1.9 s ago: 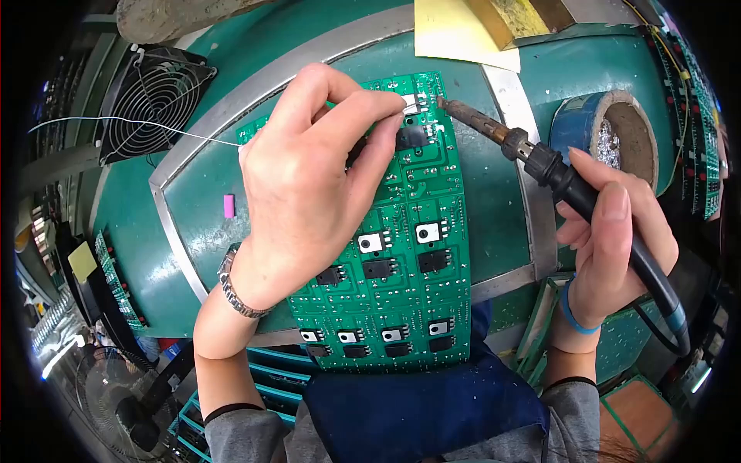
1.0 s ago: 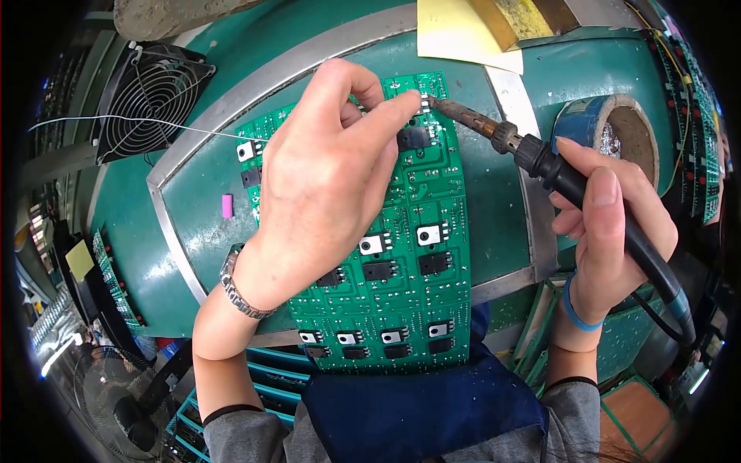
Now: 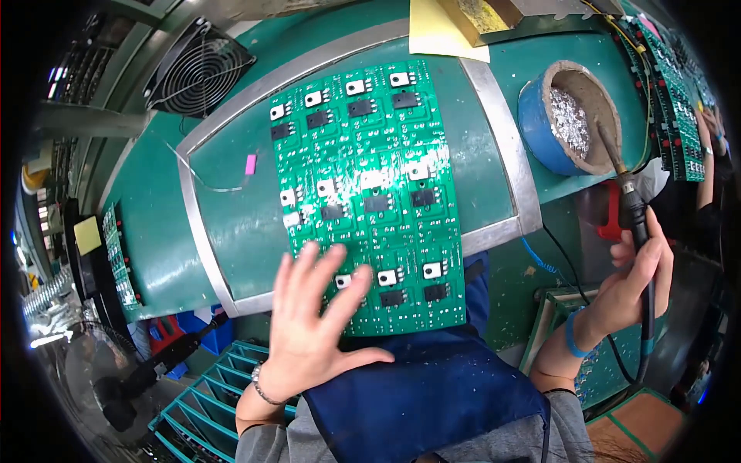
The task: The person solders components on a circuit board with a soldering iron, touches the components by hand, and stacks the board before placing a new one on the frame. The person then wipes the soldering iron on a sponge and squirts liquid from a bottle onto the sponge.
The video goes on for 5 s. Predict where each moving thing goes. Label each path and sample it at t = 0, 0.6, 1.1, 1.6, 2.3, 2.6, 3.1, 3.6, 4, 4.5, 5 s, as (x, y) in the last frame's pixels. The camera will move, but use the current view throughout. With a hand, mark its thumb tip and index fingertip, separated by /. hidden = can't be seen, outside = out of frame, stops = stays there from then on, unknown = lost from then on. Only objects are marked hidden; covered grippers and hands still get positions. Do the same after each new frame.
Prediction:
green circuit board panel: (359, 194) (356, 198) (324, 182) (315, 189) (323, 197) (321, 196) (330, 203) (333, 205) (322, 201) (331, 202) (327, 197)
soldering iron: (634, 214) (626, 252) (521, 163) (456, 157) (499, 181) (495, 195) (483, 208) (483, 211) (484, 211) (481, 213) (487, 217)
left hand: (386, 355)/(365, 269) (337, 329)/(359, 307) (306, 323)/(225, 265) (298, 324)/(217, 270) (201, 271)/(207, 245) (194, 271)/(190, 253) (395, 281)/(374, 226) (399, 282)/(373, 231) (390, 278)/(357, 230) (391, 268)/(376, 226) (375, 264)/(351, 256)
right hand: (658, 237)/(650, 209) (642, 265)/(640, 236) (495, 165)/(501, 127) (436, 165)/(426, 131) (472, 210)/(491, 166) (464, 225)/(489, 181) (457, 244)/(479, 207) (453, 244)/(476, 208) (459, 241)/(477, 206) stops

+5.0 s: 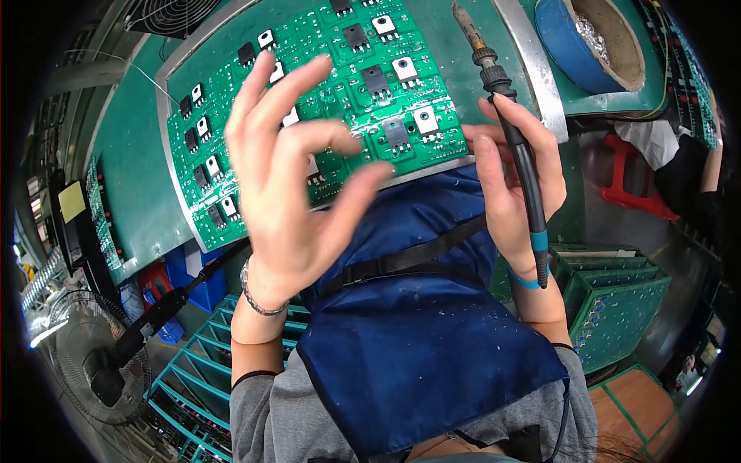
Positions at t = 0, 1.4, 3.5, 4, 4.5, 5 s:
green circuit board panel: (318, 106) (290, 121) (300, 120) (301, 121) (301, 113) (291, 106)
soldering iron: (509, 116) (556, 78) (453, 247) (485, 250) (660, 147) (551, 98)
left hand: (374, 161)/(343, 141) (165, 153)/(191, 136) (155, 158)/(172, 138) (158, 153)/(176, 132) (162, 149)/(186, 129) (169, 148)/(190, 131)
right hand: (475, 138)/(497, 100) (534, 110)/(569, 67) (463, 273)/(450, 264) (501, 300)/(508, 273) (665, 156)/(666, 130) (503, 127)/(536, 82)

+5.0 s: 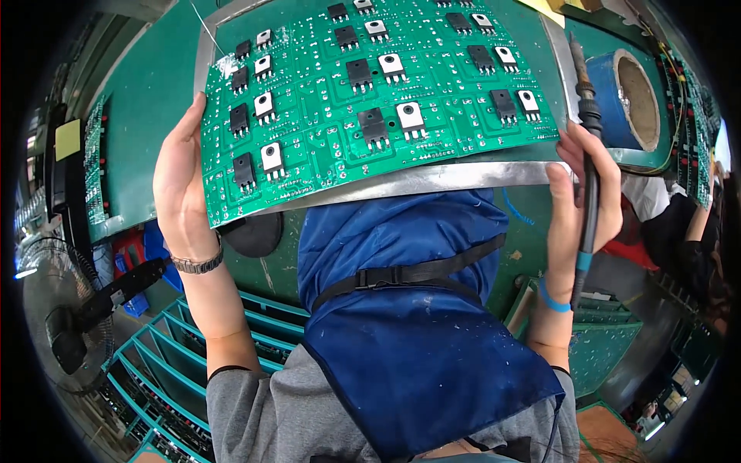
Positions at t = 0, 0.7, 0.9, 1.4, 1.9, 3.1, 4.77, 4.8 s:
green circuit board panel: (370, 88) (369, 86) (372, 87) (382, 103) (377, 107) (411, 85) (387, 97) (392, 91)
soldering iron: (592, 145) (586, 122) (588, 122) (571, 134) (567, 135) (545, 156) (574, 138) (575, 140)
left hand: (202, 98)/(231, 86) (207, 95)/(242, 87) (210, 97)/(241, 86) (211, 130)/(181, 102) (374, 208)/(374, 185) (367, 188)/(383, 172) (371, 226)/(361, 218) (353, 230)/(336, 226)
right hand: (548, 160)/(582, 129) (542, 140)/(583, 107) (546, 139)/(586, 105) (531, 156)/(564, 126) (526, 158)/(562, 128) (513, 156)/(544, 127) (536, 157)/(568, 129) (538, 157)/(570, 130)

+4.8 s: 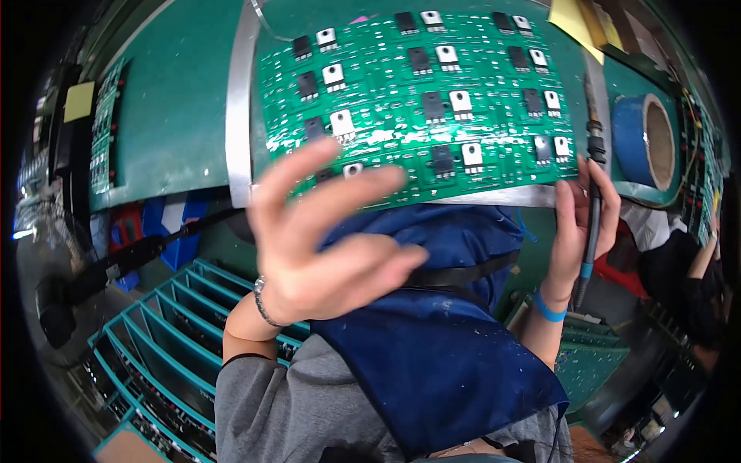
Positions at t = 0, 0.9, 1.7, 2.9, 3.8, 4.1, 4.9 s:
green circuit board panel: (428, 102) (419, 104) (435, 85) (437, 73) (435, 76) (429, 71) (437, 76)
soldering iron: (595, 174) (601, 167) (602, 159) (548, 199) (557, 201) (590, 208) (654, 231)
left hand: (386, 237)/(373, 232) (327, 221)/(292, 166) (345, 201)/(297, 113) (357, 184)/(362, 128) (365, 187)/(371, 123) (359, 190)/(337, 79) (320, 173)/(282, 95)
right hand: (559, 185)/(591, 163) (571, 179)/(599, 158) (569, 168)/(596, 145) (568, 260)/(582, 207) (568, 252)/(585, 207) (602, 251)/(614, 211) (662, 232)/(664, 216)

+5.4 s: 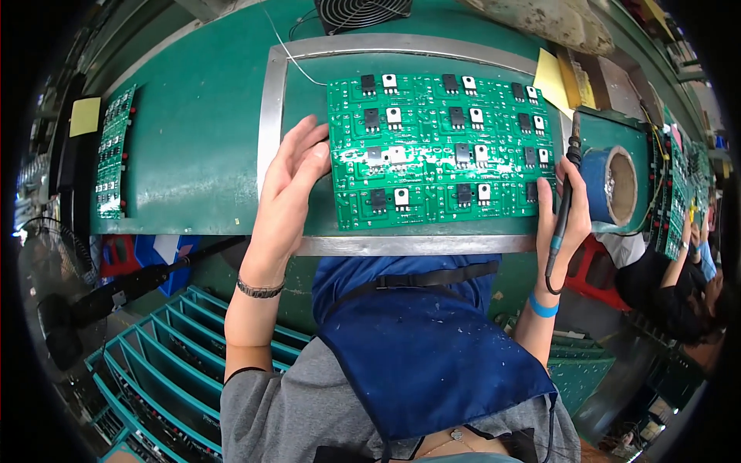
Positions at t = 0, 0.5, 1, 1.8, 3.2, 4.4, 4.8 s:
green circuit board panel: (449, 148) (455, 151) (460, 170) (464, 184) (480, 192) (476, 181) (475, 181)
soldering iron: (571, 174) (578, 173) (597, 168) (592, 152) (612, 151) (633, 174) (634, 174)
left hand: (318, 145)/(315, 119) (330, 147)/(335, 124) (310, 150)/(336, 132) (325, 172)/(367, 149) (397, 225)/(393, 178) (406, 228)/(391, 172) (408, 223)/(396, 172)
right hand: (547, 179)/(566, 162) (551, 180)/(574, 163) (589, 171)/(596, 154) (597, 152)/(592, 136) (618, 153)/(613, 135) (640, 199)/(636, 170) (641, 201)/(637, 170)

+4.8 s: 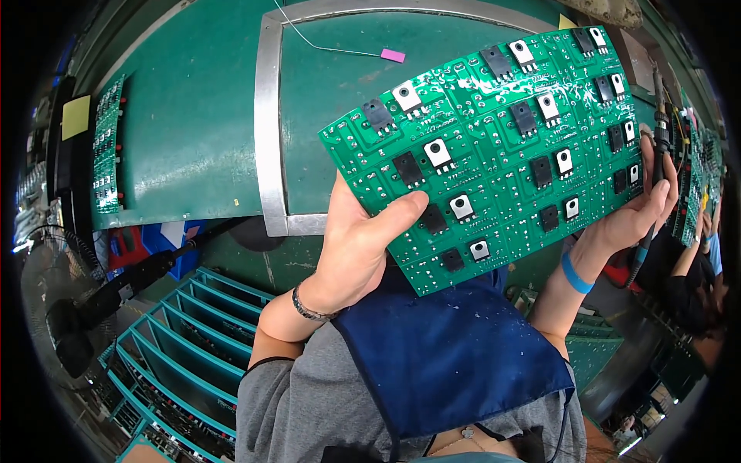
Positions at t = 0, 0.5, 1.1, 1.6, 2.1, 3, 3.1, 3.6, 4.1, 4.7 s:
green circuit board panel: (496, 153) (504, 162) (513, 164) (509, 160) (507, 160) (505, 149) (503, 148) (504, 153) (501, 165) (486, 161)
soldering iron: (660, 156) (678, 173) (672, 174) (662, 162) (678, 177) (668, 157) (667, 157) (670, 168) (636, 134) hidden
left hand: (422, 200)/(407, 142) (401, 197)/(404, 144) (404, 207)/(396, 142) (398, 175)/(404, 134) (398, 150)/(411, 130) (385, 149)/(407, 132) (388, 147)/(408, 131) (355, 143)/(394, 128) (303, 161)/(374, 133) (290, 171)/(362, 139)
right hand: (667, 187)/(663, 152) (680, 208)/(677, 172) (672, 193)/(668, 161) (665, 190)/(663, 158) (671, 231)/(677, 195) (666, 209)/(668, 173) (666, 210)/(668, 174) (669, 218)/(669, 178) (652, 164)/(641, 134) unknown

